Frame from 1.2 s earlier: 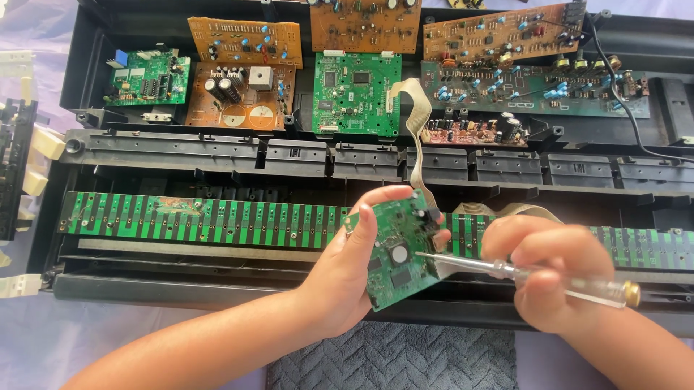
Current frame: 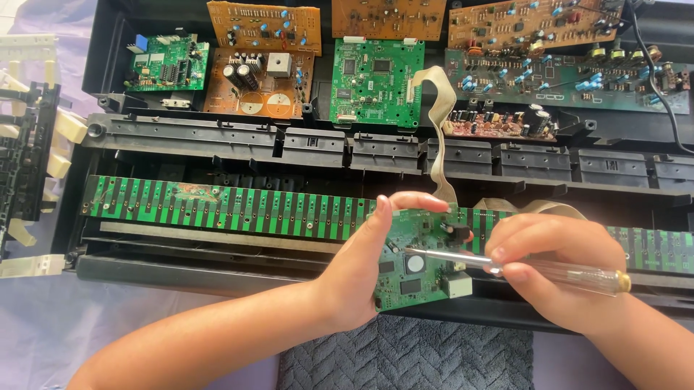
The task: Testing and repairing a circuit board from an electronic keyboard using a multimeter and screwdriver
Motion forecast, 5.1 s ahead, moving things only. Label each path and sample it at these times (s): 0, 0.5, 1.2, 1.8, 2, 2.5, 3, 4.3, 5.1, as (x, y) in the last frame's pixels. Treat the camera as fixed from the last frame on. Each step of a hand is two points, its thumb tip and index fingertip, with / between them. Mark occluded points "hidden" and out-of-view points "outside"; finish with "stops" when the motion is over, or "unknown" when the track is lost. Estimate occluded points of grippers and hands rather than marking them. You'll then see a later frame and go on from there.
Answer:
clear-handled tester screwdriver: (518, 268) (511, 274) (502, 272) (514, 275) (536, 264) (534, 267) (540, 268) (527, 254) (527, 245)
left hand: (381, 193)/(443, 204) (379, 198)/(445, 208) (367, 198)/(456, 224) (371, 194)/(452, 218) (368, 194)/(447, 217) (373, 194)/(448, 217) (376, 199)/(452, 221) (364, 184)/(433, 202) (367, 183)/(433, 201)
right hand: (503, 271)/(507, 260) (492, 295)/(499, 269) (498, 310)/(490, 273) (529, 293)/(501, 274) (574, 269)/(522, 266) (559, 265)/(522, 265) (569, 258)/(530, 271) (527, 248)/(508, 237) (531, 239)/(519, 234)

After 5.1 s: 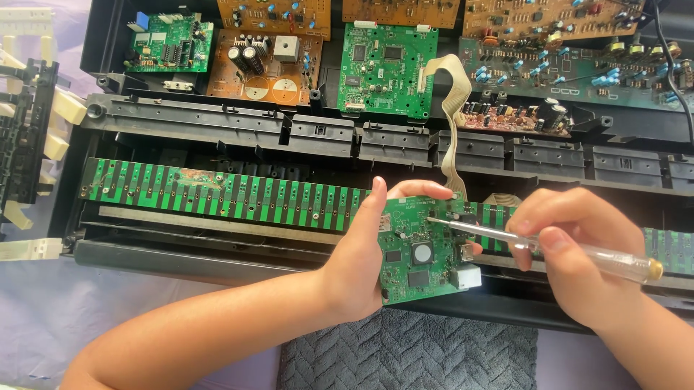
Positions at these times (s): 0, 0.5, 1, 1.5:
small green circuit board with ports: (424, 248) (426, 253) (430, 261) (429, 258)
clear-handled tester screwdriver: (543, 246) (562, 258) (527, 267) (533, 261)
left hand: (378, 177)/(447, 197) (383, 180)/(451, 201) (394, 190)/(461, 211) (391, 189)/(459, 209)
right hand: (547, 239)/(535, 234) (561, 246)/(549, 239) (532, 267)/(521, 260) (527, 257)/(521, 252)

